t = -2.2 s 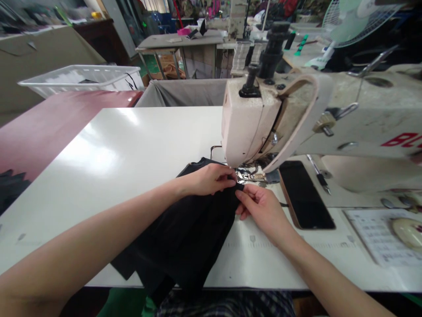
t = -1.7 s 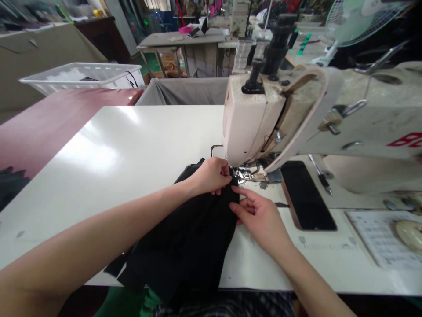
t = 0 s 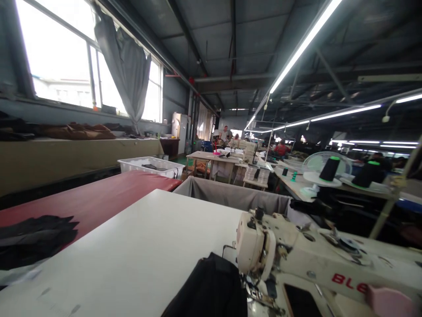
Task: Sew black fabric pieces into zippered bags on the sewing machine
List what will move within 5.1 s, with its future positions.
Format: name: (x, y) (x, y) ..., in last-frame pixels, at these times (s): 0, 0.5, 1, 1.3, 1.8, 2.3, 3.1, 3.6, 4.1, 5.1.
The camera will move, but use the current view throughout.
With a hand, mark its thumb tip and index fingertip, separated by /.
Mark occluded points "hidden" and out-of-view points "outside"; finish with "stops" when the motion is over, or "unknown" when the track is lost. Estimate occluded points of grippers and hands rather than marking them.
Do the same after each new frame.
black fabric zippered bag: (208, 295) outside outside outside outside outside outside outside outside outside

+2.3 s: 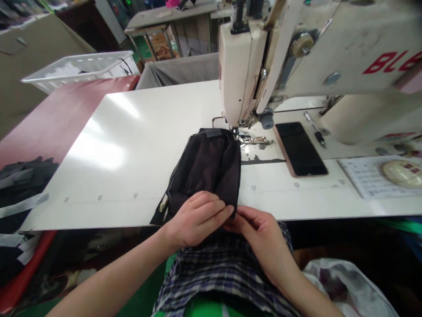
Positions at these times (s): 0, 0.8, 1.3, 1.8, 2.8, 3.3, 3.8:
black fabric zippered bag: (203, 178) (206, 177) (204, 181) (204, 193) (205, 189) (207, 175) (208, 157)
left hand: (225, 217)/(236, 213) (223, 217)/(232, 214) (228, 191)/(233, 173) (198, 149)/(189, 140) (233, 179)/(239, 159) (226, 187)/(239, 176) (219, 165)/(233, 164)
right hand: (228, 213)/(220, 214) (234, 231)/(224, 214) (231, 215)/(220, 214) (236, 212)/(230, 211) (237, 213)/(227, 214) (247, 192)/(231, 188) (251, 166)/(232, 163)

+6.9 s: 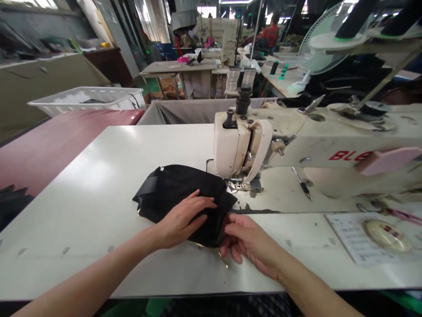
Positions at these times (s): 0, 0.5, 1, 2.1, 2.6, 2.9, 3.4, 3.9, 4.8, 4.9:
left hand: (205, 218)/(217, 209) (225, 195)/(233, 194) (225, 196)/(232, 193) (229, 194)/(234, 193) (227, 195)/(226, 196) (224, 193)/(223, 194) (222, 188)/(222, 190) (222, 206)/(222, 197) (225, 218)/(230, 218) (226, 220)/(230, 219)
right hand: (223, 225)/(220, 223) (230, 197)/(225, 204) (227, 197)/(226, 199) (231, 197)/(229, 202) (227, 201)/(231, 197) (226, 212)/(223, 196) (230, 205)/(227, 191) (227, 214)/(228, 203) (227, 219)/(224, 228) (227, 219)/(224, 229)

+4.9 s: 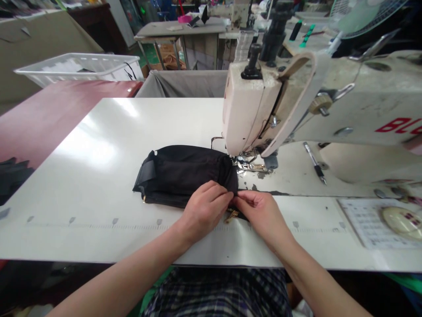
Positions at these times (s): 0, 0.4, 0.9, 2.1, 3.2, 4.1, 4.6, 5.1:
right hand: (233, 198)/(229, 208) (233, 198)/(224, 200) (244, 204)/(234, 199) (246, 194)/(238, 181) (248, 207)/(243, 190) (244, 195)/(239, 186) (237, 183)/(240, 188) (242, 196)/(235, 185)

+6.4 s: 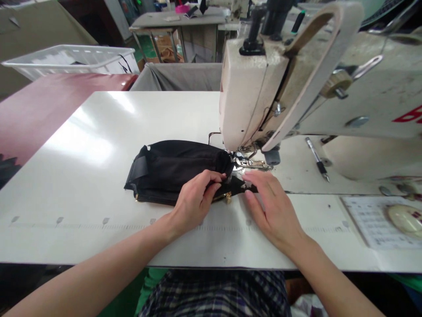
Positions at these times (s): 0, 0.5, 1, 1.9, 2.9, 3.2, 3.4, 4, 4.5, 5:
black fabric zippered bag: (181, 173) (185, 173) (189, 172) (186, 170) (181, 173) stops
left hand: (217, 184)/(222, 185) (214, 177)/(216, 177) (215, 170)/(211, 171) (221, 184)/(225, 186) (231, 196)/(232, 195) (233, 198)/(233, 194) (230, 196)/(232, 194) (230, 197)/(233, 195) (233, 201)/(231, 200) (233, 199)/(232, 199)
right hand: (245, 194)/(239, 181) (235, 225)/(230, 213) (235, 215)/(227, 196) (239, 191)/(228, 184) (243, 205)/(239, 187) (239, 195)/(236, 182) (235, 178)/(241, 184) (238, 179)/(240, 185) (239, 198)/(233, 180) (237, 198)/(230, 181)

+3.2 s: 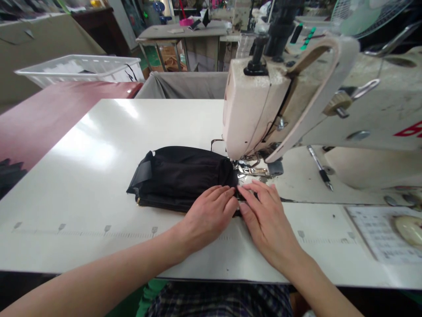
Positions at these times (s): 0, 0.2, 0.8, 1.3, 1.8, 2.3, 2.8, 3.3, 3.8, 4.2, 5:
black fabric zippered bag: (183, 180) (183, 178) (182, 178) (183, 179) (182, 179) (182, 179) (183, 170) (183, 169) (185, 167) (185, 170) (187, 167)
left hand: (235, 206)/(235, 202) (233, 204)/(235, 202) (233, 205)/(235, 203) (236, 210)/(234, 208) (236, 207)/(234, 207) (238, 209)/(237, 209) (238, 194)/(237, 196) (238, 189)/(240, 190) (237, 189)/(239, 189) (241, 189)/(241, 189) (229, 191)/(239, 184)
right hand: (242, 203)/(239, 189) (238, 185)/(244, 192) (240, 187)/(242, 192) (242, 207)/(236, 187) (239, 206)/(233, 188) (241, 200)/(233, 189) (243, 189)/(234, 176) (243, 187)/(234, 174) (247, 198)/(238, 181) (248, 192)/(238, 178) (255, 197)/(244, 189)

